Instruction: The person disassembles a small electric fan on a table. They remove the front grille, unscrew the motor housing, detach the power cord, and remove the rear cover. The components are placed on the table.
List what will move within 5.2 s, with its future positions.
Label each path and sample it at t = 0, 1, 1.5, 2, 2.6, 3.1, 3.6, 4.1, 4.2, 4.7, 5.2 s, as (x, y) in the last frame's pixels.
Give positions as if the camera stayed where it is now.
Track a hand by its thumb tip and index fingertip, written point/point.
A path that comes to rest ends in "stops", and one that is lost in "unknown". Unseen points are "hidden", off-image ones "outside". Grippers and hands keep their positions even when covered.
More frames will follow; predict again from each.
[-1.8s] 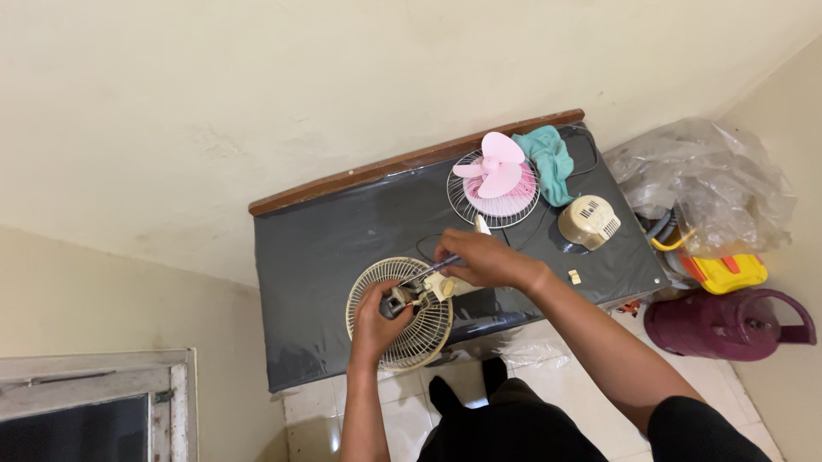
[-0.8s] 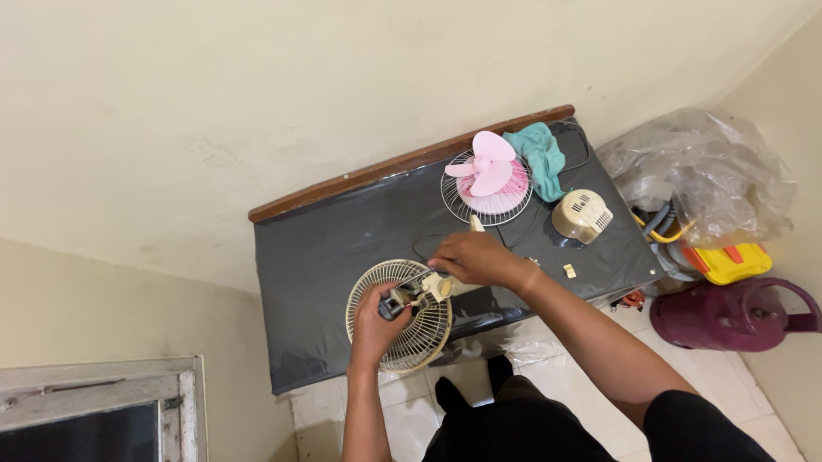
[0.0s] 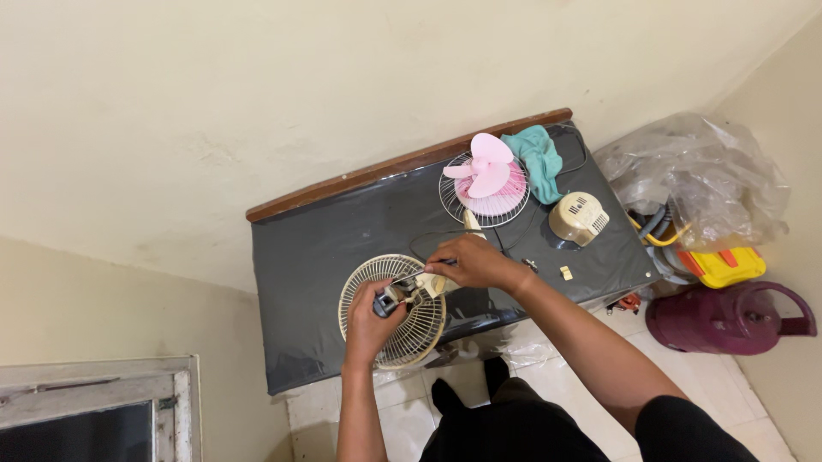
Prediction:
cream fan body with rear grille and base: (416, 295) (414, 285) (416, 282) (413, 277) (408, 275) (402, 279) (401, 276) (398, 281) (398, 283) (393, 283) (390, 281)
blue-handled screwdriver: (426, 268) (457, 243) (505, 237) (531, 242) (510, 234) (519, 238) stops
left hand: (402, 303)/(390, 281) (400, 295)/(389, 272) (401, 291)/(390, 271) (396, 286)/(379, 263) (389, 294)/(361, 270) (389, 321)/(350, 292) (404, 332)/(352, 302) (406, 342)/(356, 302) (405, 345)/(354, 302) (384, 346)/(351, 301) (377, 342)/(354, 299)
right hand: (428, 272)/(430, 267) (467, 258)/(459, 252) (520, 260)/(505, 245) (541, 260)/(528, 248) (517, 253)/(507, 236) (438, 279)/(423, 257) (432, 271)/(418, 256) (430, 276)/(409, 261) (426, 282)/(408, 263) stops

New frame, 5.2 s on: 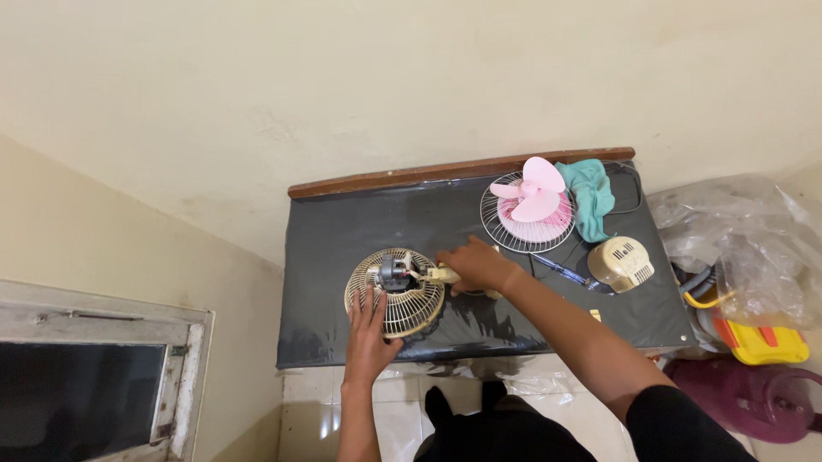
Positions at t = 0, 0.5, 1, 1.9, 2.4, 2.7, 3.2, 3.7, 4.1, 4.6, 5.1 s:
cream fan body with rear grille and base: (421, 281) (416, 272) (420, 279) (419, 263) (416, 254) (419, 247) (430, 237) (433, 237) (430, 236) (432, 227) (432, 229)
left hand: (396, 337)/(384, 291) (391, 314)/(384, 280) (392, 289)/(392, 263) (460, 352)/(432, 296) (449, 312)/(439, 318) (452, 293)/(441, 298) (456, 267)/(446, 263) (457, 256)/(445, 249) (448, 258)/(438, 255) (448, 234)/(437, 235) (442, 244)/(434, 234)
right hand: (453, 295)/(439, 264) (452, 279)/(443, 252) (452, 291)/(446, 265) (436, 282)/(433, 280) (430, 266)/(432, 271) (460, 232)/(454, 240) (522, 278)/(514, 273) (555, 264)/(554, 256) (556, 249)/(556, 239) (560, 298)/(561, 287) (561, 297)/(563, 288)

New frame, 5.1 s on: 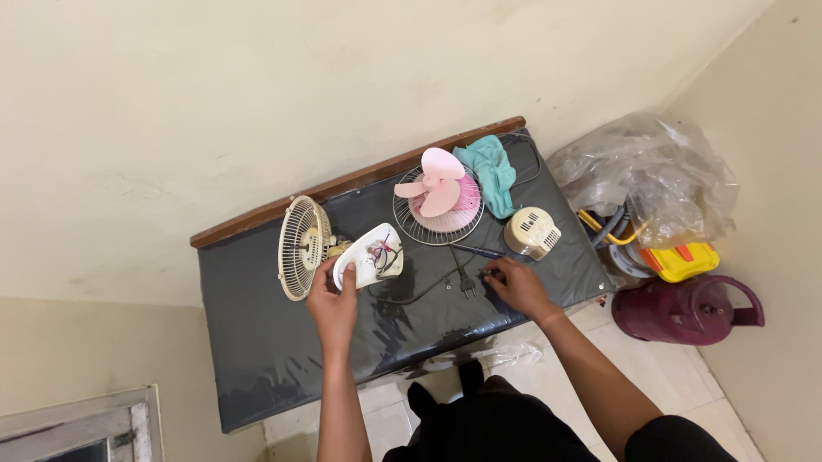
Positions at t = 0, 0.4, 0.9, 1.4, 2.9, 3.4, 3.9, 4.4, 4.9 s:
small metal switch part: (487, 273) (467, 275) (441, 273) (398, 275) hidden hidden hidden (354, 270) (354, 270)
left hand: (350, 265)/(341, 256) (351, 274)/(339, 254) (351, 280)/(349, 260) (362, 289)/(350, 261) (352, 280)/(347, 265) stops
right hand: (488, 279)/(488, 269) (472, 282)/(471, 271) (445, 281)/(443, 268) (410, 286)/(402, 270) (364, 285)/(354, 273) (368, 280)/(355, 271) (369, 280)/(359, 271) (457, 275)/(452, 268) (462, 282)/(456, 273)

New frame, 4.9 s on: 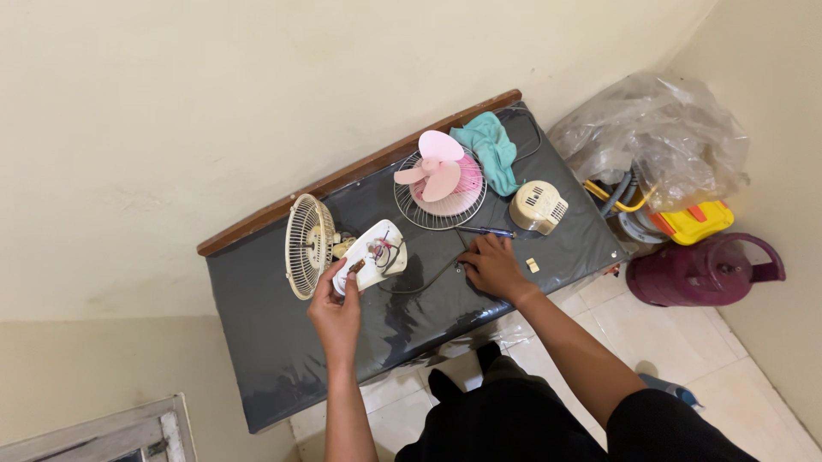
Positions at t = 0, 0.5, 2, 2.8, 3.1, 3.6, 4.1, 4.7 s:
right hand: (467, 268)/(461, 261) (457, 270)/(456, 262) (462, 286)/(456, 285) (410, 276)/(404, 265) (368, 276)/(361, 264) (362, 278)/(356, 270) stops

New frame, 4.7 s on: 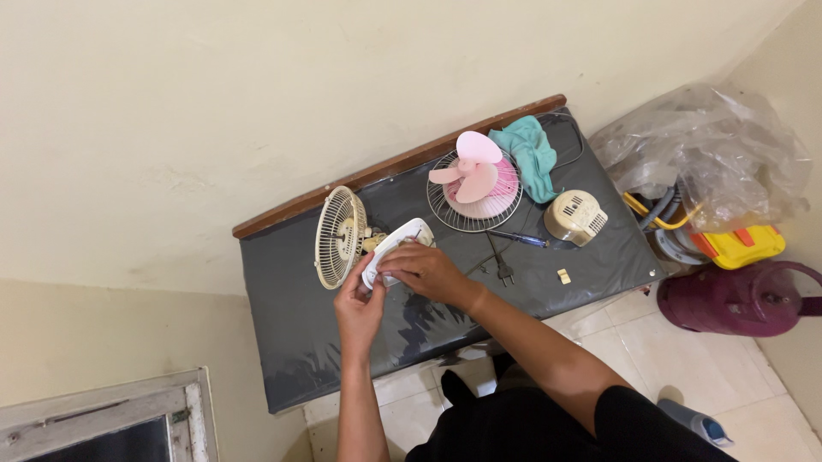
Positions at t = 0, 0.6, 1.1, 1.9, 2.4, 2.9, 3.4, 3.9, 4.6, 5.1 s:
blue-handled screwdriver: (523, 239) (523, 239) (523, 239) (523, 239) (523, 239) (523, 239) (517, 243) (442, 279) (378, 299) (360, 313)
right hand: (389, 274)/(383, 269) (389, 277)/(384, 270) (385, 279)/(383, 270) (390, 279)/(383, 270) (391, 276)/(381, 270) (492, 233)/(494, 223) (529, 248)/(519, 235) (470, 276)/(455, 259) (436, 280)/(418, 267) (431, 289)/(412, 274)

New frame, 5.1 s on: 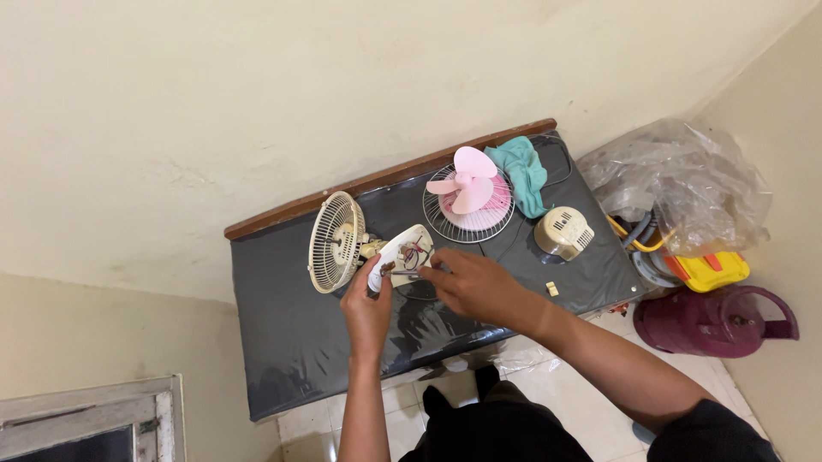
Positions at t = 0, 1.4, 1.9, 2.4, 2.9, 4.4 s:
blue-handled screwdriver: (423, 271) (365, 310) (358, 311) (374, 306) (368, 308) (349, 320)
right hand: (438, 288)/(420, 272) (423, 286)/(422, 269) (421, 284)/(419, 267) (421, 287)/(423, 264) (417, 283)/(421, 266) (426, 278)/(420, 260)

